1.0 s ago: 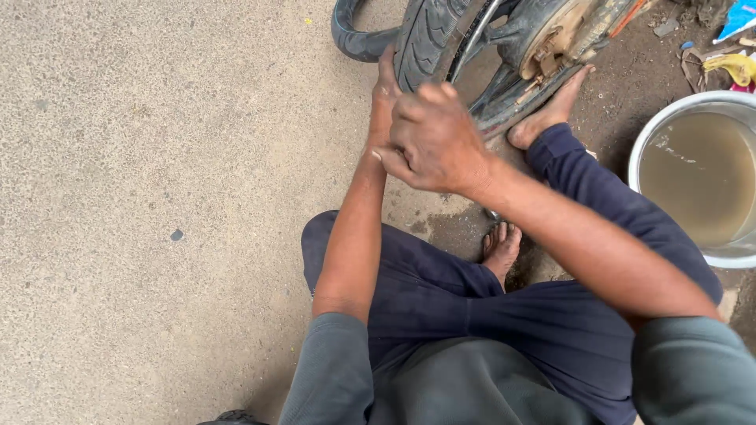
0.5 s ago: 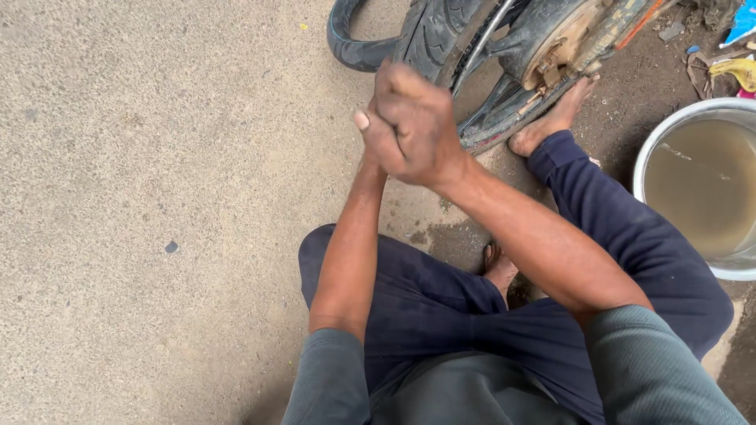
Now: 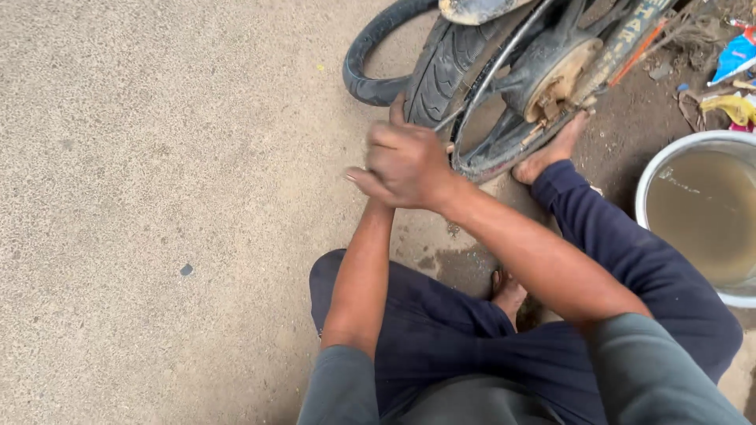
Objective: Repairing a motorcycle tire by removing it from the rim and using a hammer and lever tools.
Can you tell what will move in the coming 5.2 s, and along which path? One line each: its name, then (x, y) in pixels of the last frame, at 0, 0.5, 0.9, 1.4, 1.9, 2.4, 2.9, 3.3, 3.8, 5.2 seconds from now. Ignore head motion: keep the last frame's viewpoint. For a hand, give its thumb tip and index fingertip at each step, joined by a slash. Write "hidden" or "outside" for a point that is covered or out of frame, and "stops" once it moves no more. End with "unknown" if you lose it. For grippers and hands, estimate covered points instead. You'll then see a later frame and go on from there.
motorcycle wheel with black tire: (508, 77) (497, 81) (502, 87) (507, 72) (520, 73) (493, 89) (492, 97) (469, 98) (492, 88) (561, 150)
red-handled screwdriver: (442, 124) (469, 126) (491, 127) (482, 202) (477, 253) stops
left hand: (433, 137)/(420, 99) (459, 141)/(399, 82) (451, 141)/(394, 89) (433, 123)/(395, 84) (423, 55)/(375, 35) (382, 36)/(370, 45) (399, 46)/(376, 45) (418, 125)/(360, 113) (419, 31)/(397, 33) (540, 255)/(532, 203)
right hand: (357, 168)/(390, 168) (495, 138)/(499, 131) (514, 148)/(500, 131) (453, 171)/(453, 170) (461, 181)/(470, 158) (439, 91)/(445, 80) (454, 105)/(464, 73) (498, 202)/(497, 201) (490, 223)/(490, 211) (552, 333)/(551, 314)

